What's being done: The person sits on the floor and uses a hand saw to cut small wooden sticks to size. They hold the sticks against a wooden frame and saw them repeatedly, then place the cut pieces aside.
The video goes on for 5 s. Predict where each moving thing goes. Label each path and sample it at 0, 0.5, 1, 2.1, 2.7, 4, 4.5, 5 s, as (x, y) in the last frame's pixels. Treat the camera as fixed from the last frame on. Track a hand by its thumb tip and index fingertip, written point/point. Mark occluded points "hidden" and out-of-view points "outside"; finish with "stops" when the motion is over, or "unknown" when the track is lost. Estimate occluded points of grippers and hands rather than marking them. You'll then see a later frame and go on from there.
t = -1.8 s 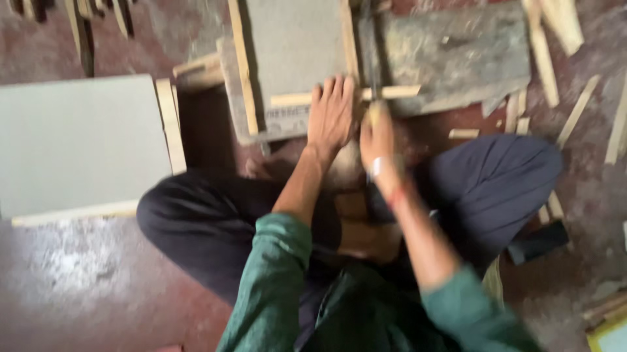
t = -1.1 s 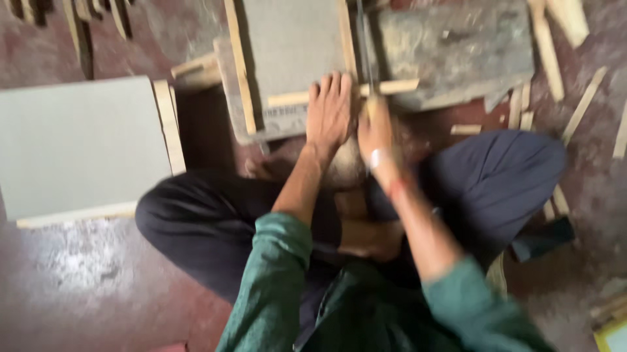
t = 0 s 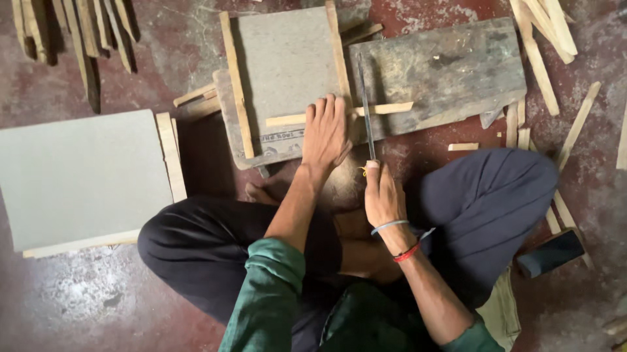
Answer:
hand saw with wooden handle: (371, 147) (374, 132) (373, 127) (374, 102) (372, 116) (371, 120) (362, 78) (375, 132)
thin pale wooden stick: (340, 113) (341, 99) (343, 95) (340, 95) (339, 93) (336, 95) (339, 94) (340, 101)
left hand: (350, 117)/(342, 99) (352, 100)/(341, 85) (350, 86)/(337, 87) (342, 93)/(339, 85) (343, 90)/(336, 90) (338, 90)/(335, 82) (339, 104)/(334, 98) (335, 93)/(336, 85)
right hand: (373, 160)/(370, 164) (378, 148)/(365, 154) (385, 146)/(365, 161) (379, 113)/(371, 141) (382, 127)/(369, 142) (380, 119)/(363, 136) (372, 91)/(358, 115) (380, 122)/(363, 135)

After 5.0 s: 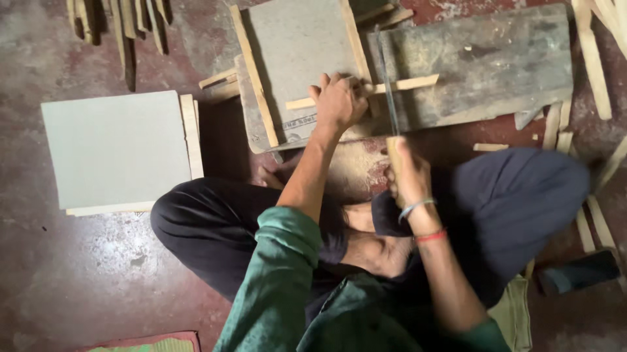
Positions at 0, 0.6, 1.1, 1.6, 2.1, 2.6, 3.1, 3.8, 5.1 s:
hand saw with wooden handle: (394, 125) (391, 113) (387, 93) (379, 84) (377, 78) (378, 101) (374, 70) stops
left hand: (357, 83)/(360, 75) (360, 77)/(358, 80) (360, 88)/(362, 81) (362, 86)/(361, 81) (358, 93)/(359, 85) (359, 86)/(357, 79) (353, 96)/(358, 88) stops
right hand: (399, 115)/(382, 128) (395, 128)/(382, 142) (393, 102)/(386, 129) (387, 104)/(374, 128) (385, 92)/(384, 127) (389, 112)/(375, 127) (382, 95)/(377, 124) (390, 104)/(380, 131) (388, 98)/(379, 131)

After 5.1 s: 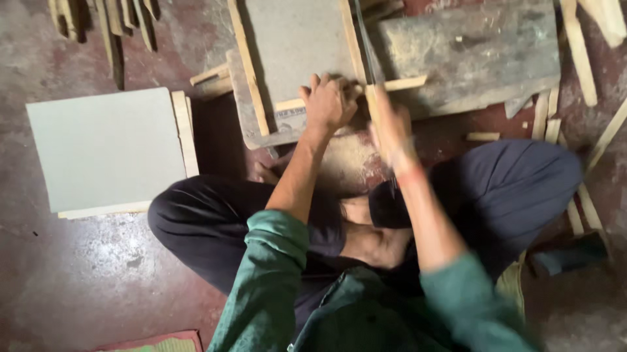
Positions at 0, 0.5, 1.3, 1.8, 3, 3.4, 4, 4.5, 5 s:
hand saw with wooden handle: (371, 74) (377, 120) (382, 111) (374, 82) (383, 130) (386, 127) (387, 101) (385, 87) (389, 98)
thin pale wooden stick: (352, 93) (349, 101) (355, 98) (349, 87) (354, 89) (357, 88) (357, 72) (356, 83) (361, 84)
left hand: (354, 100)/(355, 93) (354, 96)/(355, 89) (355, 95)/(353, 88) (354, 94)/(353, 91) (360, 88)/(357, 88) (365, 85)/(347, 85) (360, 74)/(339, 69) (360, 84)/(343, 72) (355, 96)/(344, 73)
right hand: (384, 98)/(376, 132) (384, 121)/(372, 147) (385, 125)/(374, 144) (385, 107)/(377, 134) (392, 154)/(378, 161) (396, 152)/(382, 161) (399, 130)/(382, 141) (393, 114)/(386, 114) (400, 109)/(379, 113)

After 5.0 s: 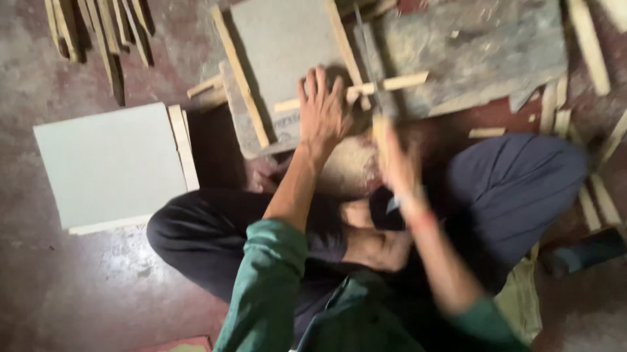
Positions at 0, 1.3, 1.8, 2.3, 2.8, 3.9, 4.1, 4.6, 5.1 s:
hand saw with wooden handle: (378, 106) (375, 118) (363, 85) (367, 112) (362, 84) (365, 102) (363, 100) (368, 112) (364, 110)
thin pale wooden stick: (352, 92) (344, 95) (344, 99) (343, 101) (343, 101) (341, 96) (336, 86) (338, 92) (339, 106)
left hand: (347, 105)/(334, 82) (346, 102)/(332, 85) (344, 106)/(330, 89) (343, 103)/(330, 85) (342, 105)/(332, 92) (340, 98)/(325, 76) (338, 96)/(325, 74) (337, 103)/(324, 88) (339, 112)/(327, 95)
right hand: (389, 116)/(371, 121) (386, 134)/(387, 133) (374, 116)/(394, 109) (381, 125)/(394, 114) (374, 116)/(395, 110) (375, 120)/(379, 128) (376, 120)/(389, 107) (380, 141)/(381, 139) (381, 130)/(397, 123)

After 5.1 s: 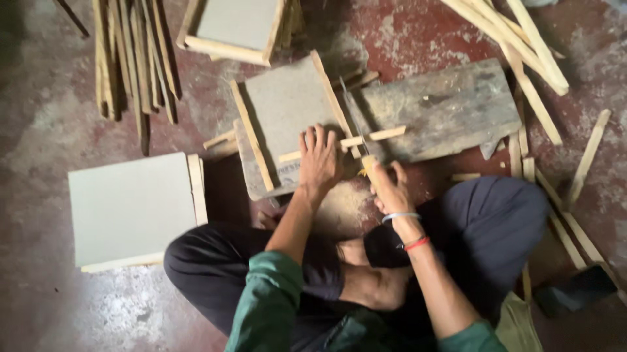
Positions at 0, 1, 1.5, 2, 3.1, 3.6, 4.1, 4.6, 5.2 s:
hand saw with wooden handle: (364, 148) (366, 131) (369, 146) (367, 123) (375, 165) (361, 122) (380, 161) (370, 147) (380, 154)
thin pale wooden stick: (343, 144) (348, 138) (349, 138) (351, 134) (351, 146) (349, 135) (354, 143) (343, 130) (351, 133)
left hand: (342, 148)/(332, 134) (355, 144)/(340, 140) (354, 144)/(340, 136) (356, 149)/(341, 138) (355, 144)/(342, 130) (353, 141)/(341, 137) (358, 143)/(344, 131) (349, 148)/(338, 136) (357, 135)/(341, 129)
right hand: (379, 164)/(395, 161) (377, 152)/(392, 147) (376, 154)/(390, 150) (378, 148)/(393, 145) (384, 155)/(396, 148) (377, 153)/(389, 151) (376, 169)/(390, 146) (386, 169)/(403, 163) (390, 169)/(392, 180)

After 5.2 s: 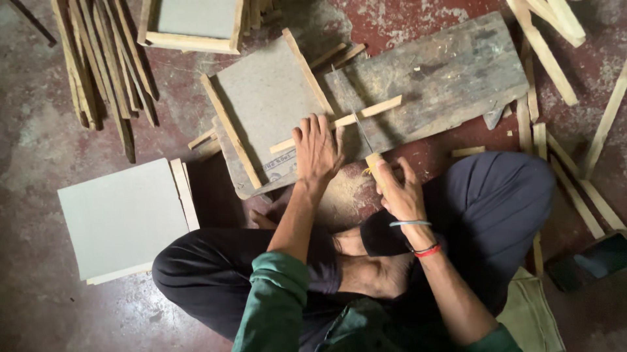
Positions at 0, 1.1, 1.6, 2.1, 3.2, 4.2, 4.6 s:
hand saw with wooden handle: (368, 145) (364, 147) (355, 130) (355, 107) (347, 99) (353, 106) (355, 98)
left hand: (342, 126)/(326, 121) (323, 115)/(306, 104) (325, 113)/(306, 101) (323, 110)/(298, 80) (322, 101)/(299, 81) (324, 105)/(303, 84) (325, 102)/(304, 81)
right hand: (381, 161)/(385, 172) (377, 170)/(381, 179) (369, 147)/(389, 140) (363, 131)/(371, 130) (362, 127)/(381, 121) (371, 146)/(390, 140) (369, 135)/(390, 129)

